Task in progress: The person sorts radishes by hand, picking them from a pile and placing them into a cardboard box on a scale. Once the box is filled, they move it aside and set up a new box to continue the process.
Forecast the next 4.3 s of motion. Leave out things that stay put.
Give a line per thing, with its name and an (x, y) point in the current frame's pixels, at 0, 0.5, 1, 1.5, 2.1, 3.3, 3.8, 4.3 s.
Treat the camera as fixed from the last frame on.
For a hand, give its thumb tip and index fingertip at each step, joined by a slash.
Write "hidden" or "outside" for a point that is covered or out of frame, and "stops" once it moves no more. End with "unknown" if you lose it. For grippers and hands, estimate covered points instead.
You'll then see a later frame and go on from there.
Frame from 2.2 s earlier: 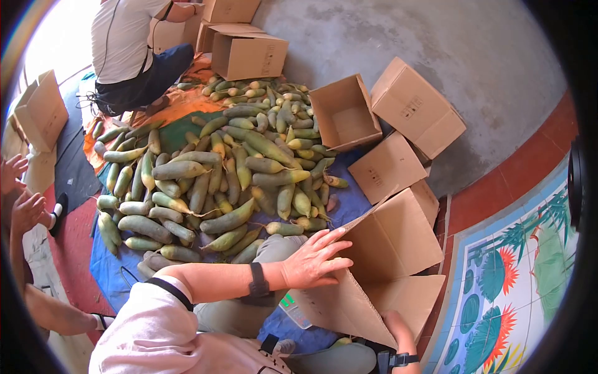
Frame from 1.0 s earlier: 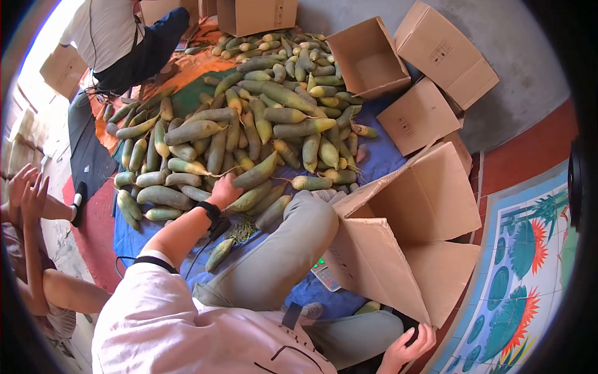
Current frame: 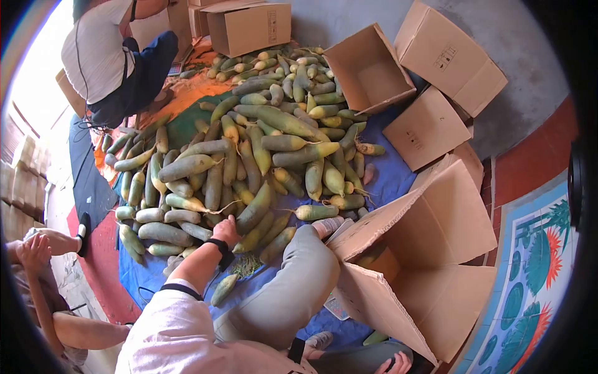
large curved green radish: (254, 209) (243, 244) (248, 268) outside outside hidden hidden hidden
left hand: (240, 238)/(230, 222) (243, 245)/(238, 250) (191, 311)/(218, 265) outside (384, 370)/(436, 347) (376, 302)/(378, 294) (382, 304)/(386, 295) (386, 288)/(399, 276)
right hand: (392, 359)/(398, 354) (392, 366)/(397, 361) outside outside/(439, 364) unknown

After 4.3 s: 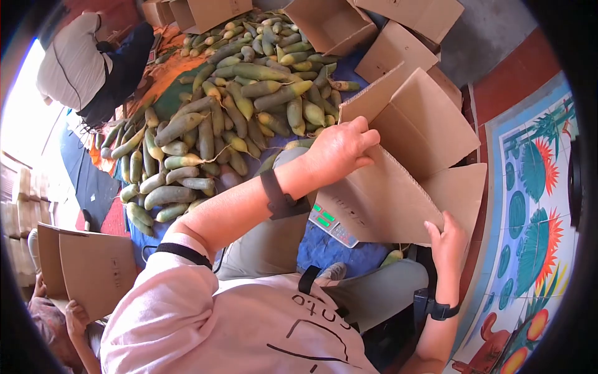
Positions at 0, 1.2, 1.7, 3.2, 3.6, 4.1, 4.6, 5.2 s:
left hand: (367, 162)/(373, 143) (362, 149)/(371, 129) (328, 151)/(330, 120) (351, 162)/(357, 135) (350, 161)/(355, 134) (347, 160)/(351, 133) (344, 156)/(346, 128) (303, 138)/(301, 111)
right hand: (430, 225)/(443, 215) (435, 214)/(445, 214) (437, 210)/(448, 201) (425, 267)/(430, 267) stops

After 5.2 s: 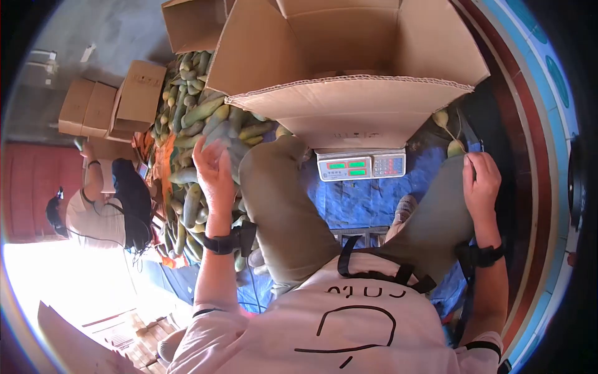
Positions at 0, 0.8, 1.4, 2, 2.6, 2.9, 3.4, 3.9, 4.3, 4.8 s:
thick green radish: hidden (258, 186) (265, 185) (209, 169) (319, 252) (339, 254) (353, 225) (424, 35) (417, 55) hidden
left hand: (224, 154)/(204, 138) (251, 206)/(238, 196) (267, 205)/(253, 202) (212, 203)/(218, 199) (269, 271)/(281, 231) (281, 272)/(295, 233) (287, 254)/(303, 198) (259, 161)/(212, 116) (274, 136)/(238, 87) (277, 140)/(239, 95)
right hand: (468, 159)/(471, 157) (462, 155)/(463, 153) (455, 152)/(456, 150) (461, 155)/(463, 155) (396, 261)/(416, 207) (403, 266)/(420, 229) (468, 196)/(447, 192) unknown

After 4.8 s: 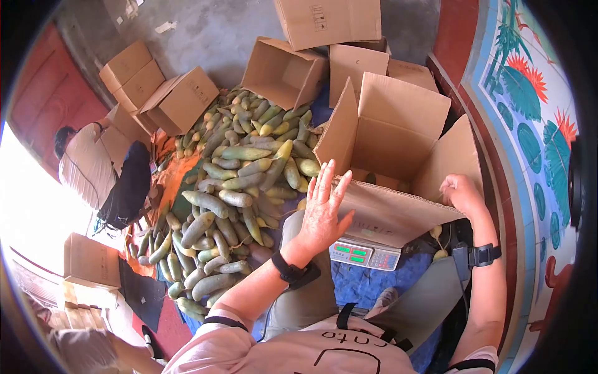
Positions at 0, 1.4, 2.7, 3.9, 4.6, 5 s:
thick green radish: hidden hidden hidden (311, 298) (345, 272) (439, 141)
left hand: (348, 212)/(349, 173) (278, 280)/(276, 273) (262, 280)/(263, 277) (284, 282)/(289, 271) (292, 278)/(304, 263) (260, 259)/(268, 256)
right hand: (445, 189)/(444, 193) (461, 254)/(463, 246) (451, 250)/(453, 247) (351, 313)/(357, 289) (432, 235)/(428, 241) (510, 117)/(509, 123)

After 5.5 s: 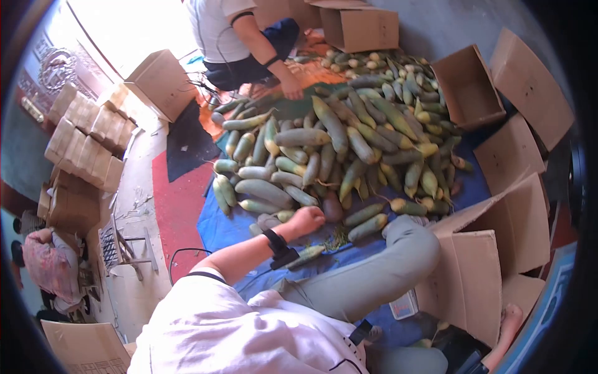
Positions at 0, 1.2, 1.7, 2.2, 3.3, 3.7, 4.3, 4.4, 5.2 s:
slender grey-green radish: (300, 195) (294, 192) (308, 204) (347, 196) (532, 300) (511, 308) hidden hidden hidden
left hand: (323, 220)/(323, 220) (311, 204)/(313, 200) (304, 214)/(307, 200) (331, 184)/(330, 175) (352, 220)/(352, 223) (311, 244)/(308, 241) (319, 257)/(320, 248) (319, 257)/(322, 248) (311, 253)/(310, 251)

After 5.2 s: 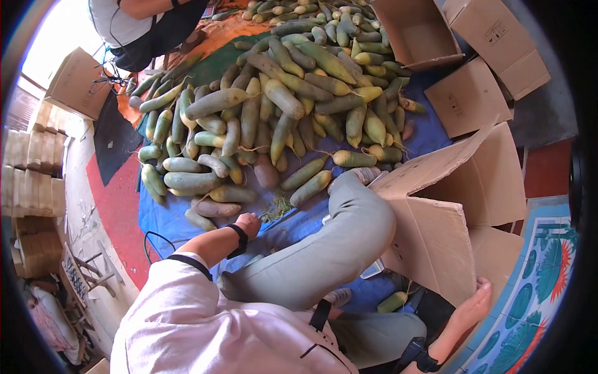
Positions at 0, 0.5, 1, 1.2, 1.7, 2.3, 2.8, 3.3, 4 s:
short pale green radish: hidden hidden (263, 187) (292, 221) (363, 350) (484, 299) hidden hidden hidden
grey-green radish with thin root: (232, 137) (232, 137) (232, 137) (232, 137) (232, 137) (232, 137) (232, 137) (232, 137) (238, 157)
left hand: (254, 227)/(254, 224) (236, 236)/(236, 233) (237, 178)/(240, 172) (236, 194)/(248, 183) (334, 294)/(350, 290) (244, 209)/(236, 206) (220, 200)/(216, 189) (226, 161)/(223, 155) (243, 159)/(241, 162)
right hand: (488, 285)/(480, 281) (481, 291)/(474, 287) (479, 294)/(476, 290) (472, 306)/(478, 297) (376, 350)/(413, 340) (485, 303)/(498, 294) (482, 292)/(481, 286) (484, 297)/(477, 292) (483, 297)/(477, 292)

